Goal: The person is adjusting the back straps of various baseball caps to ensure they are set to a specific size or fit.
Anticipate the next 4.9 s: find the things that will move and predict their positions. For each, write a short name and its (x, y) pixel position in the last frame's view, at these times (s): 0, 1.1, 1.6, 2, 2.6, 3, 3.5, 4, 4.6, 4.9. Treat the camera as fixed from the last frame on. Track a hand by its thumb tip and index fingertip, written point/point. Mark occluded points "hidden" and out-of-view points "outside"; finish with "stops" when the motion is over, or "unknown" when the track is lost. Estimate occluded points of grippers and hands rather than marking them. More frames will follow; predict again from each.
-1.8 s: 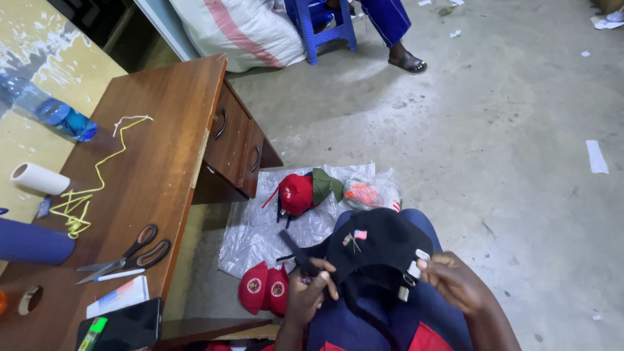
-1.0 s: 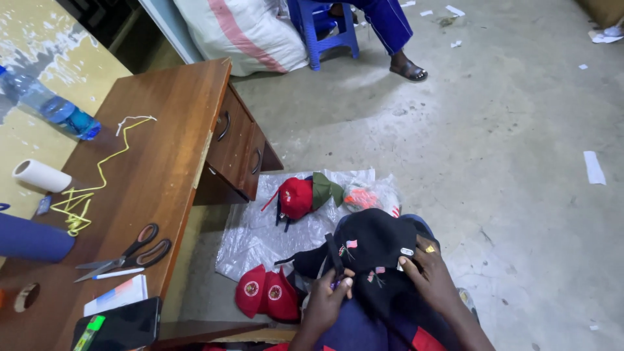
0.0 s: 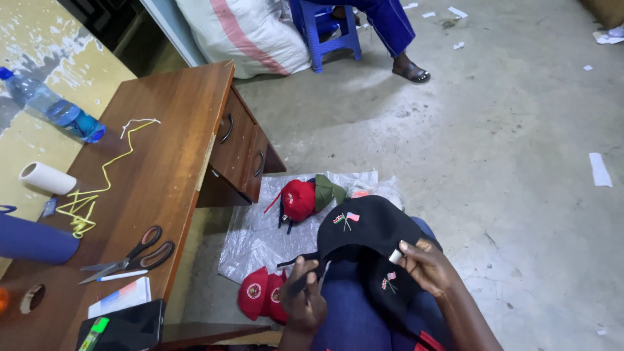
black baseball cap with crossed flags: (369, 226) (365, 238) (365, 240) (365, 240) (365, 241) (364, 242) (367, 241) (369, 241) (364, 241) (363, 241)
small purple-handled thread snips: (323, 274) (363, 281) (355, 291) (349, 296) (352, 290) (355, 289) (353, 290) (356, 287) (344, 284) (342, 284)
left hand: (311, 277)/(299, 260) (376, 279)/(370, 272) (382, 292)/(382, 287) (370, 286)/(361, 306) (370, 287)/(366, 304) (377, 281)/(364, 300) (372, 283)/(370, 295) (380, 281)/(367, 292) (370, 278)/(359, 291) (364, 279)/(346, 295)
right hand: (401, 243)/(424, 251) (378, 272)/(379, 261) (385, 267)/(388, 258) (386, 265)/(385, 254) (384, 271)/(385, 261) (379, 276)/(381, 268) (378, 275)/(382, 264) (378, 281)/(379, 260) (382, 274)/(373, 248) (374, 282)/(379, 275)

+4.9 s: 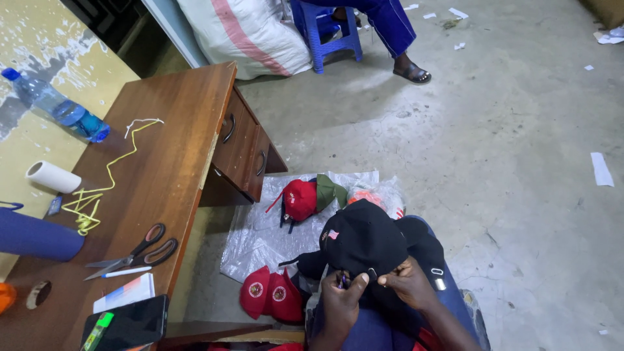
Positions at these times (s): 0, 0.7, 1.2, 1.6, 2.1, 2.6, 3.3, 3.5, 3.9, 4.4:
small purple-handled thread snips: (343, 280) (352, 281) (351, 275) (359, 278) hidden hidden (351, 271) (353, 271) (355, 271) (347, 285)
left hand: (366, 275)/(347, 291) (371, 275)/(356, 271) (368, 271)/(353, 275) (368, 275)/(367, 258) (376, 290)/(377, 288) (376, 273)/(373, 275) (378, 273)/(376, 271) (379, 279)/(383, 275) (378, 272)/(379, 268) (370, 283)/(357, 290)
right hand: (375, 278)/(380, 271) (379, 275)/(380, 254) (377, 275)/(381, 263) (388, 260)/(381, 255) (388, 251)/(386, 254) (369, 276)/(374, 261) (371, 278)/(371, 253) (369, 282)/(372, 257) (366, 280)/(368, 262) (379, 275)/(368, 255)

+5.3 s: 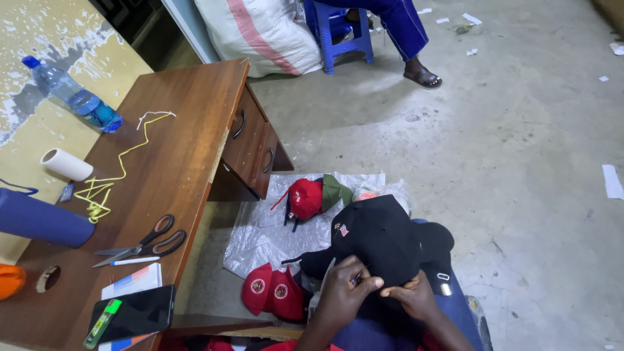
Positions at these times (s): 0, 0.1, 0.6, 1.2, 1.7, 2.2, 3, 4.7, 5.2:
black baseball cap with crossed flags: (378, 239) (380, 237) (382, 230) (380, 230) (384, 231) (395, 279) (406, 285) hidden hidden
small purple-handled thread snips: (355, 280) (358, 283) (372, 298) (373, 288) (355, 266) (341, 250) hidden (291, 324) (302, 324)
left hand: (381, 278)/(364, 288) (384, 277)/(367, 285) (383, 277)/(370, 266) (363, 273)/(359, 256) (359, 278)/(370, 261) (351, 252)/(361, 247) (362, 269)/(372, 251) (280, 329)/(288, 328) unknown
right hand: (380, 290)/(382, 267) (382, 287)/(383, 265) (395, 265)/(392, 253) (389, 268)/(384, 252) (413, 252)/(404, 242) (445, 233)/(433, 230) (423, 252)/(424, 247) unknown

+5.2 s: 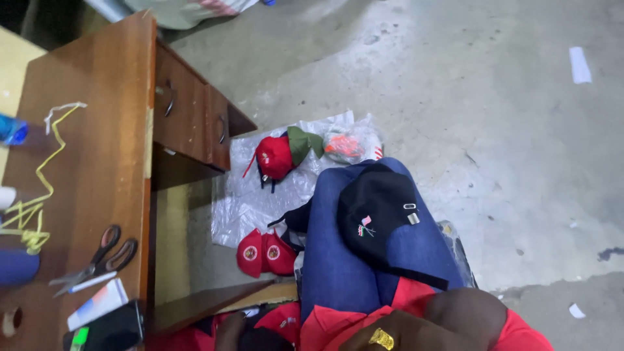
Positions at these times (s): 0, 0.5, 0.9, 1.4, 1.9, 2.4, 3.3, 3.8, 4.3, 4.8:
black baseball cap with crossed flags: (377, 213) (377, 213) (371, 218) (367, 238) (370, 282) (363, 272) (363, 273) (364, 276) (363, 275) (367, 271)
small purple-handled thread snips: (282, 298) (294, 294) (341, 216) (344, 254) (362, 276) (363, 280) (365, 279) (358, 276) (366, 275) (365, 277)

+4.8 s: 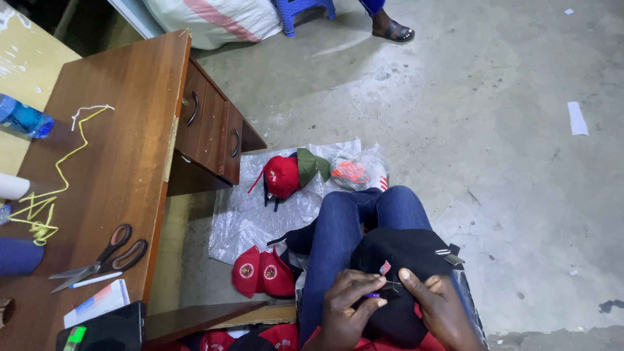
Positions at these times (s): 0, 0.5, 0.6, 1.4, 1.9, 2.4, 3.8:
black baseball cap with crossed flags: (400, 275) (403, 278) (402, 279) (402, 281) (401, 281) (402, 279) (380, 259)
left hand: (387, 298)/(383, 280) (380, 293)/(379, 283) (381, 293)/(379, 283) (376, 292)/(382, 282) (376, 293)/(378, 286) (380, 287)/(382, 287) unknown
right hand: (400, 272)/(429, 312) (402, 274)/(436, 303) (399, 275)/(433, 308) (400, 280)/(439, 312) (400, 279)/(436, 312) (401, 276)/(436, 308) (386, 262)/(397, 280)

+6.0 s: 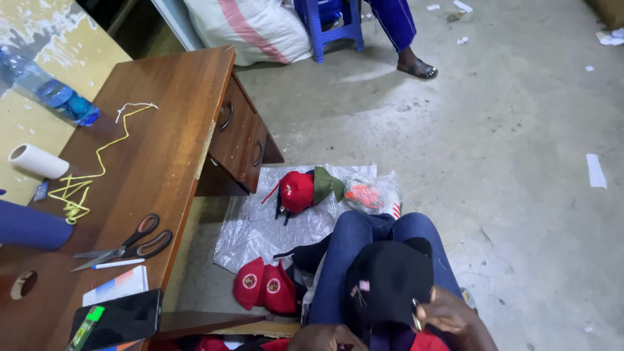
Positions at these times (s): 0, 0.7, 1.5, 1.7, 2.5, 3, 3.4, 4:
black baseball cap with crossed flags: (390, 281) (391, 248) (395, 246) (397, 246) (396, 249) (385, 251) stops
small purple-handled thread snips: hidden (353, 293) (363, 297) (365, 297) (353, 295) (353, 293) (355, 293) (359, 294)
left hand: outside (378, 284)/(368, 281) (388, 288)/(382, 280) (390, 285)/(383, 281) (379, 295)/(361, 306) (380, 289)/(365, 307) (381, 287)/(370, 304) (381, 287)/(380, 292)
right hand: (416, 311)/(402, 297) (391, 272)/(402, 277) (390, 283)/(403, 275) (393, 278)/(402, 276) (404, 269)/(408, 272) (399, 274)/(413, 281) (392, 275)/(395, 275) (395, 278)/(400, 275)

